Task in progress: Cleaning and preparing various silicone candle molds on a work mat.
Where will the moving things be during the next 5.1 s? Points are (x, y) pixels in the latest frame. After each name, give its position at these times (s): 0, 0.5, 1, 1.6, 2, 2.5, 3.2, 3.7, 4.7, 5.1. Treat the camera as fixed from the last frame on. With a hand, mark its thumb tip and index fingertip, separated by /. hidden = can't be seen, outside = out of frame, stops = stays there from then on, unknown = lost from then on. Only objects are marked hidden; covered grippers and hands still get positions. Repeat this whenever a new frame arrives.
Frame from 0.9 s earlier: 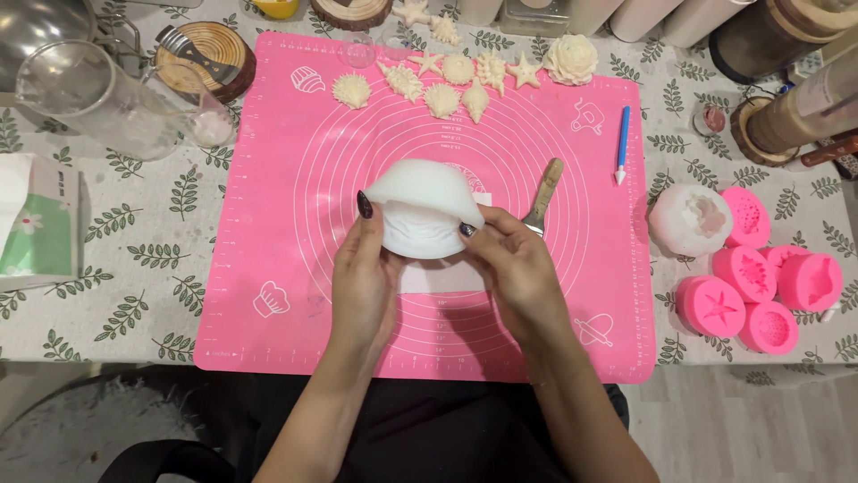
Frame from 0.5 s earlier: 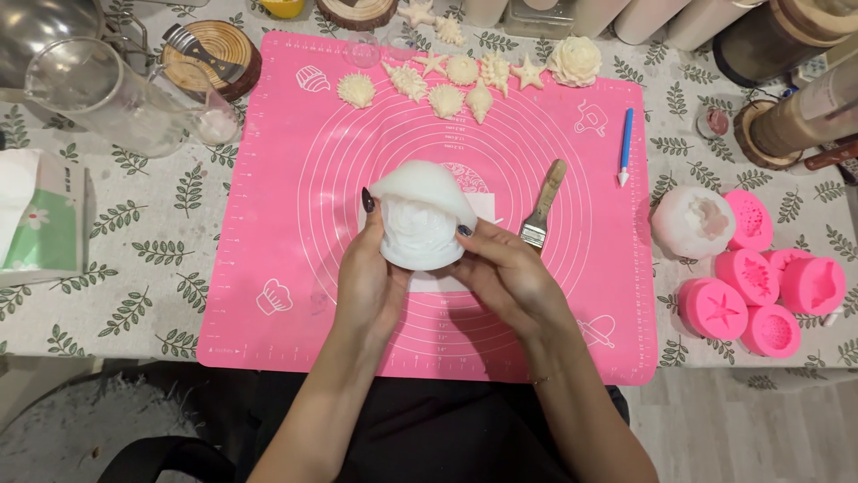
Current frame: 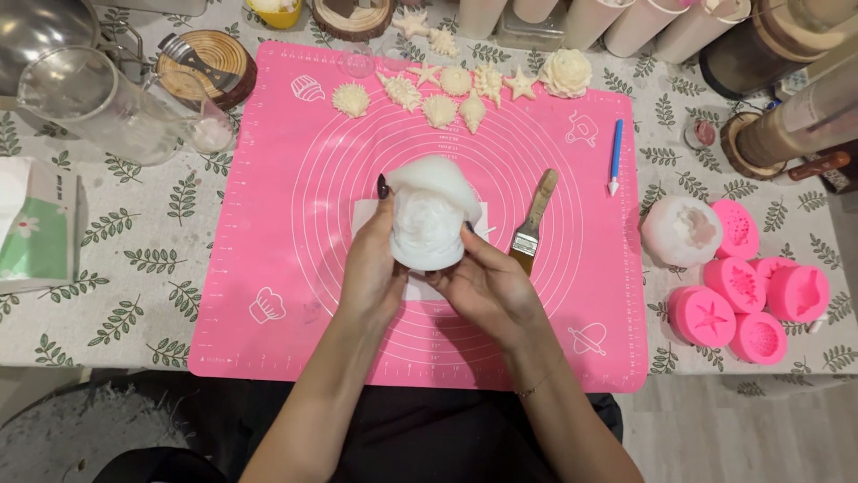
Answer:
round white silicone rose mold: (430, 215) (430, 223) (418, 202) (421, 216) (423, 218) (437, 202) (427, 201) (418, 197) (413, 192) (411, 199)
left hand: (381, 192)/(422, 192) (386, 196)/(428, 194) (362, 182)/(382, 199) (390, 191)/(385, 183) (394, 194)/(389, 184) (425, 214)/(398, 172) (393, 200)/(397, 186) (384, 200)/(382, 194) (356, 193)/(381, 191) (346, 187)/(386, 185)
right hand: (467, 228)/(435, 218) (468, 229)/(432, 217) (445, 230)/(439, 218) (448, 229)/(446, 213) (450, 229)/(447, 216) (466, 219)/(467, 207) (450, 221)/(451, 214) (446, 221)/(443, 206) (459, 208)/(440, 207) (454, 214)/(439, 229)

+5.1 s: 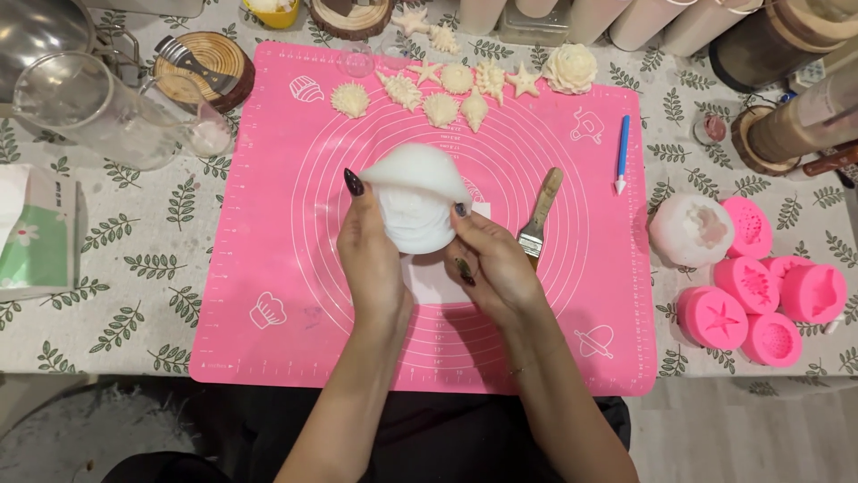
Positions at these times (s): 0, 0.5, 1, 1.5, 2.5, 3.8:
round white silicone rose mold: (417, 199) (424, 201) (427, 200) (394, 190) (331, 202) (331, 202)
left hand: (352, 187)/(392, 184) (369, 184)/(404, 182) (374, 184)/(401, 183) (350, 177)/(350, 190) (426, 213)/(443, 177) (384, 207)/(380, 179)
right hand: (461, 213)/(445, 229) (467, 210)/(444, 206) (472, 207)/(438, 195) (492, 223)/(488, 210) (514, 205)/(511, 165) (616, 197)/(581, 205)

